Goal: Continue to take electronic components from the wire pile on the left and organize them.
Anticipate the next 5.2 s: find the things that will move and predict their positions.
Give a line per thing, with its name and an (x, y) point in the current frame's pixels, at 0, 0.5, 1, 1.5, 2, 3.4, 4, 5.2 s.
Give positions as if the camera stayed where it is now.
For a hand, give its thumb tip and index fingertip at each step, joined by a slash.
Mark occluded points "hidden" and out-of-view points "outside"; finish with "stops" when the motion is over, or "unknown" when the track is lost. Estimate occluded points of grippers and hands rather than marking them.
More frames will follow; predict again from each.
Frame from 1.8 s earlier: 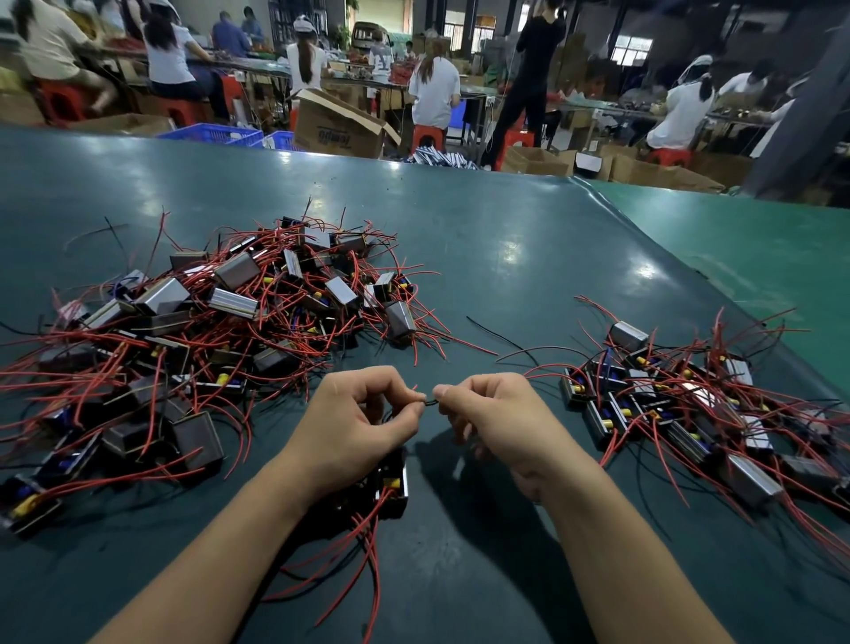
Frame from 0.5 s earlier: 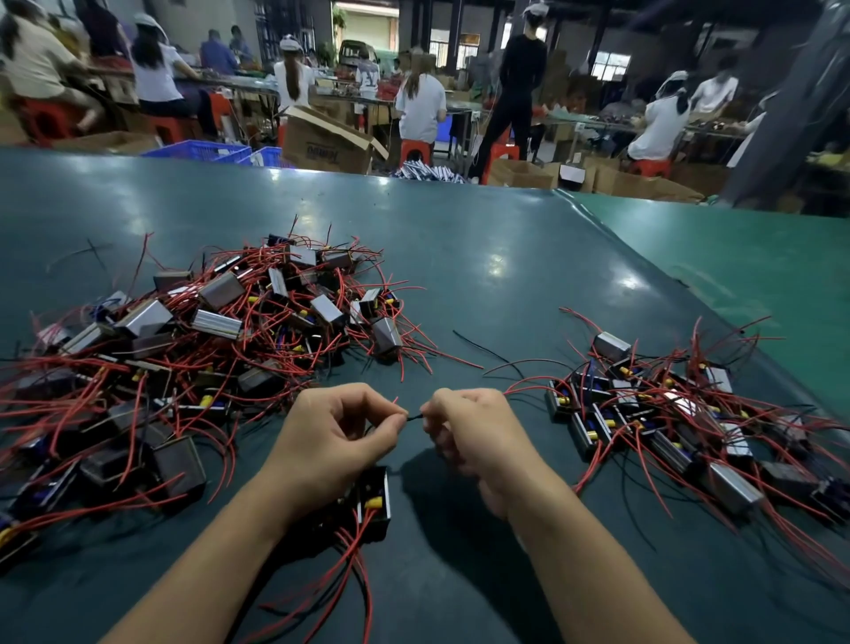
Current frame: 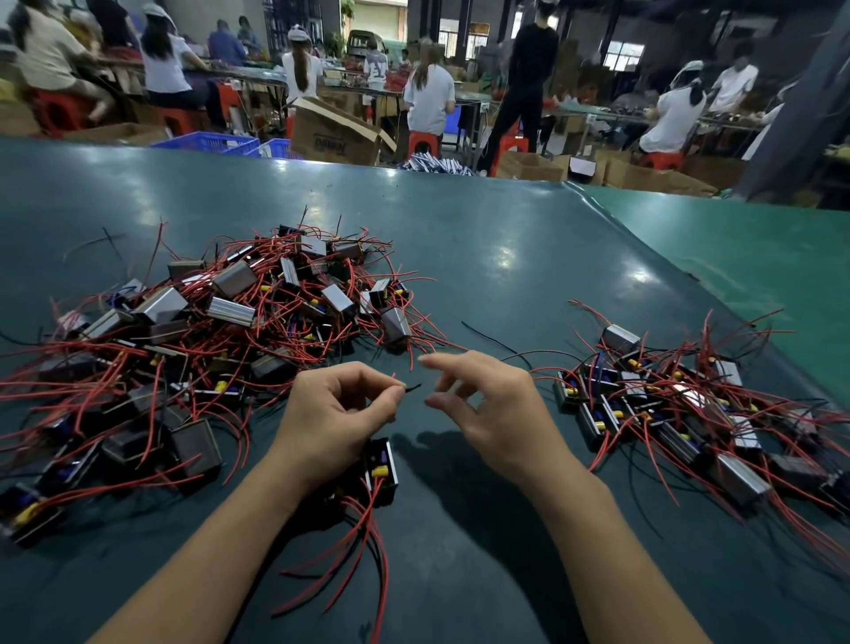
small black and silver module with wires: (380, 466) (396, 458) (414, 442) (429, 443) (413, 437) (447, 460) (430, 468) (412, 488)
left hand: (401, 389)/(402, 393) (404, 384)/(411, 388) (373, 362)/(374, 357) (383, 481)/(370, 475) (405, 413)/(395, 403) (398, 383)/(404, 374) (422, 403)/(423, 387) (417, 412)/(425, 403)
right hand: (427, 396)/(424, 365) (441, 352)/(440, 387) (444, 368)/(454, 384) (458, 377)/(458, 384) (454, 374)/(453, 351) (461, 372)/(460, 366) (435, 378)/(438, 377) (445, 381)/(449, 383)

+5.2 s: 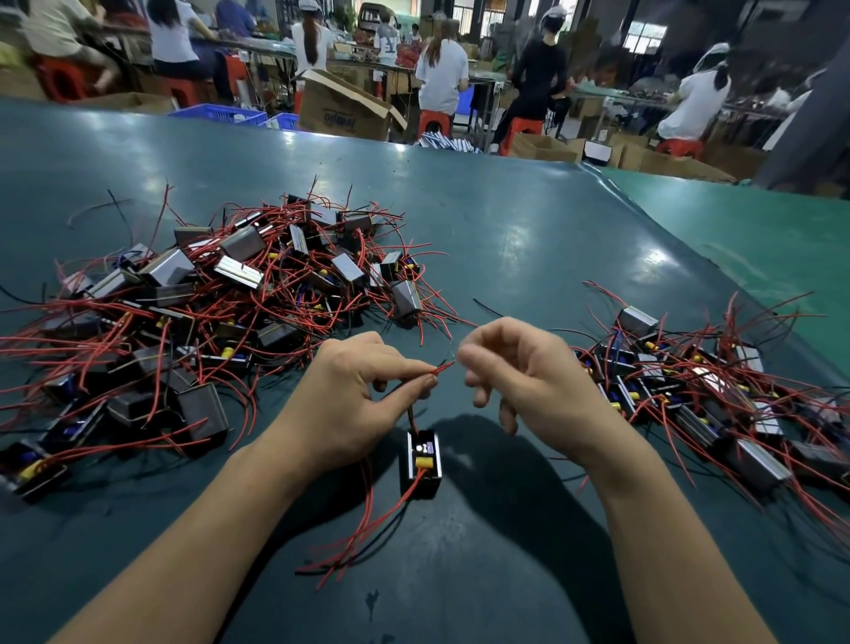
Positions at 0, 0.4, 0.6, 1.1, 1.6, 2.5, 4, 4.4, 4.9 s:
small black and silver module with wires: (422, 459) (422, 454) (413, 447) (396, 437) (397, 454) (384, 457) (378, 468) (382, 464) (425, 431)
left hand: (429, 383)/(438, 374) (437, 369)/(446, 372) (431, 366)/(436, 369) (426, 360)/(431, 366) (430, 364)/(436, 373) (428, 372)/(438, 387) (426, 382)/(436, 395) (429, 377)/(437, 388) (389, 317)/(397, 322)
right hand: (460, 352)/(464, 354) (442, 363)/(449, 364) (452, 363)/(453, 367) (458, 368)/(449, 363) (445, 365)/(444, 364) (443, 363)/(443, 365) (439, 378)/(443, 380) (445, 366)/(461, 385) (485, 330)/(491, 350)

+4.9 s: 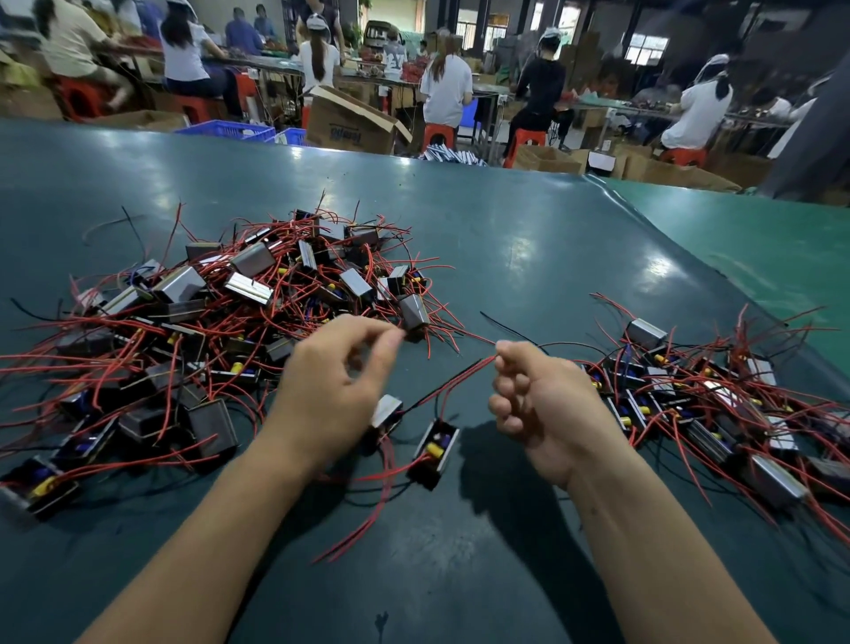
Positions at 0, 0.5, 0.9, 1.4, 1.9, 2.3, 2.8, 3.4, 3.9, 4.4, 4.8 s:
small black and silver module with wires: (434, 449) hidden hidden hidden (619, 431) stops
small black and silver module with wires: (384, 413) hidden hidden hidden (592, 395) stops
small black and silver module with wires: (355, 284) (355, 284) (355, 284) (355, 284) (394, 309) (430, 331) (477, 355) (510, 354) (487, 371) (471, 410) (423, 256)
small grey metal module with wires: (413, 312) (413, 312) (413, 312) (413, 312) (413, 312) (413, 312) (413, 312) (439, 313) (380, 364) (342, 363) hidden
left hand: (397, 333)/(405, 337) (371, 358)/(384, 370) (369, 348)/(374, 359) (308, 312)/(297, 312) (356, 303)/(363, 282) (415, 352)/(443, 298) (477, 366)/(461, 304) (431, 344)/(429, 291) (406, 377)/(388, 334) (349, 380)/(364, 320) (352, 386)/(374, 344)
right hand: (493, 344)/(499, 365) (386, 432)/(384, 420) (564, 395)/(553, 377) (582, 360)/(587, 355) (438, 379)/(443, 384) (484, 320)/(449, 333) (480, 347)/(473, 327) (527, 338)/(514, 322) (496, 368)/(497, 348) (470, 379)/(470, 372) (416, 234)/(430, 232)

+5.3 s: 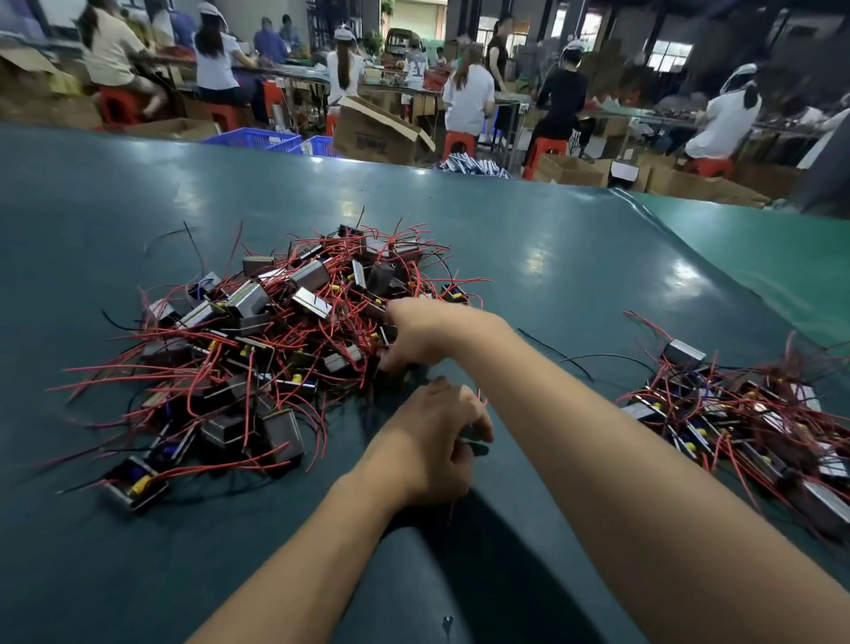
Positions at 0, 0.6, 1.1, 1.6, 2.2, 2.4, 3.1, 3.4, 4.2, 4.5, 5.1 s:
small grey metal module with wires: hidden hidden (455, 435) (464, 444) (464, 445) (464, 445) (477, 442) (479, 448) (463, 419) (464, 442) (457, 438)
small black and silver module with wires: hidden (477, 302) (515, 403) (521, 446) (541, 442) (524, 440) (478, 483) (490, 486) (483, 454) (498, 459) (459, 467)
left hand: (452, 439)/(486, 434) (439, 410)/(469, 386) (463, 391)/(457, 382) (454, 384)/(453, 372) (484, 447)/(490, 435) (488, 424)/(476, 417) (485, 400)/(464, 404) (496, 416)/(489, 412) (481, 400)/(477, 396) (488, 393)/(473, 404) (487, 402)/(499, 400)
right hand: (382, 370)/(393, 340) (460, 326)/(459, 290) (508, 398)/(500, 380) (506, 400)/(505, 386) (532, 389)/(534, 382) (537, 386)/(535, 382) (491, 421)/(491, 410) (494, 418)/(507, 406) (483, 418)/(494, 391) (524, 409)/(532, 397) (503, 415)/(495, 372)

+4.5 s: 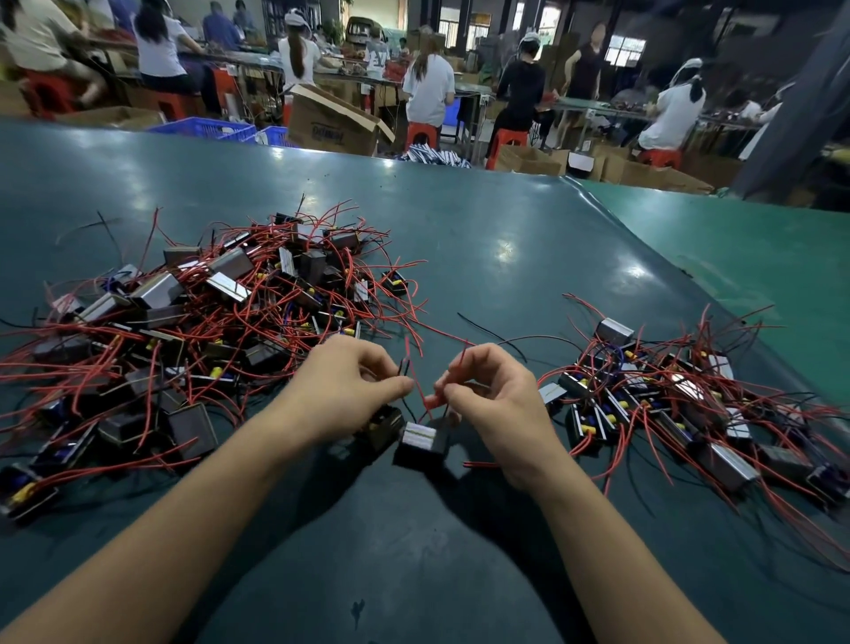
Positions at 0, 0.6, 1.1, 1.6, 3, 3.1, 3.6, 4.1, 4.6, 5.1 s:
small grey metal module with wires: (381, 426) (372, 423) (365, 420) (365, 418) hidden hidden hidden hidden (373, 418) hidden
small black and silver module with wires: (421, 442) (378, 452) (375, 467) (378, 463) (377, 461) (377, 462) (377, 453) (379, 458) (378, 465) (383, 456)
left hand: (413, 376)/(397, 389) (407, 385)/(419, 383) (406, 398)/(417, 399) (405, 400)/(416, 400) (412, 398)/(418, 400) (412, 396)/(420, 400) (404, 390)/(408, 379) (408, 392)/(410, 389) (411, 400)/(418, 395) (402, 379)/(399, 383)
right hand: (448, 390)/(452, 378) (423, 397)/(416, 355) (415, 395)/(423, 396) (428, 391)/(439, 407) (418, 393)/(421, 387) (421, 389)/(419, 389) (427, 381)/(427, 388) (429, 381)/(425, 376) (427, 384)/(435, 396) (421, 379)/(421, 387)

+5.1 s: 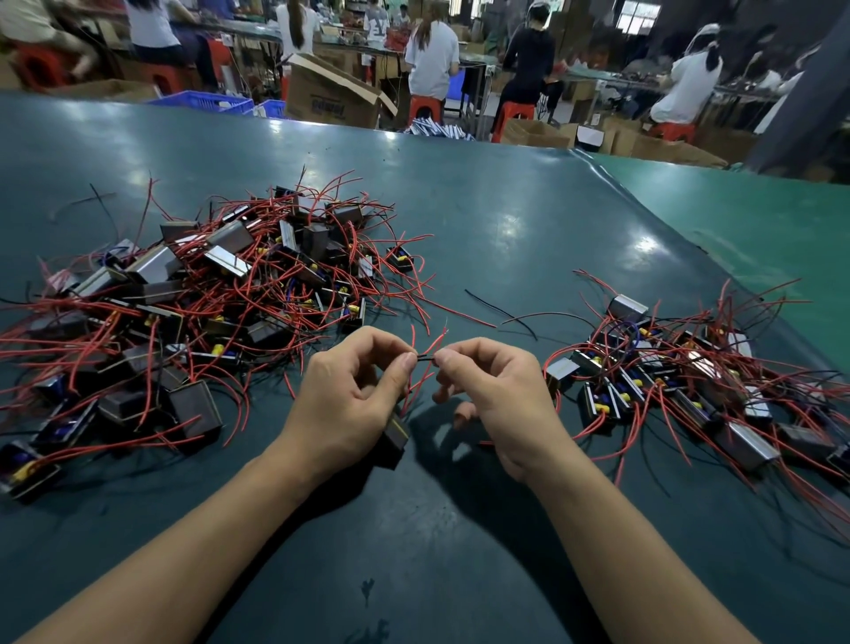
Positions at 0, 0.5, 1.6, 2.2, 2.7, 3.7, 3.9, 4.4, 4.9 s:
small black and silver module with wires: (394, 434) (395, 436) (381, 444) (381, 442) (382, 444) (380, 445) (384, 434) stops
left hand: (413, 356)/(410, 360) (415, 353)/(410, 358) (412, 380)/(414, 381) (407, 374)/(409, 375) (413, 375)/(415, 375) (422, 375)/(425, 363) (403, 356)/(410, 352) (376, 331)/(379, 330) (374, 329)/(375, 325)
right hand: (433, 356)/(433, 364) (434, 359)/(435, 361) (425, 372)/(426, 376) (426, 386)/(426, 362) (430, 369)/(432, 394) (435, 352)/(439, 339) (448, 342)/(446, 335) (460, 336)/(460, 340) (472, 321)/(454, 348)

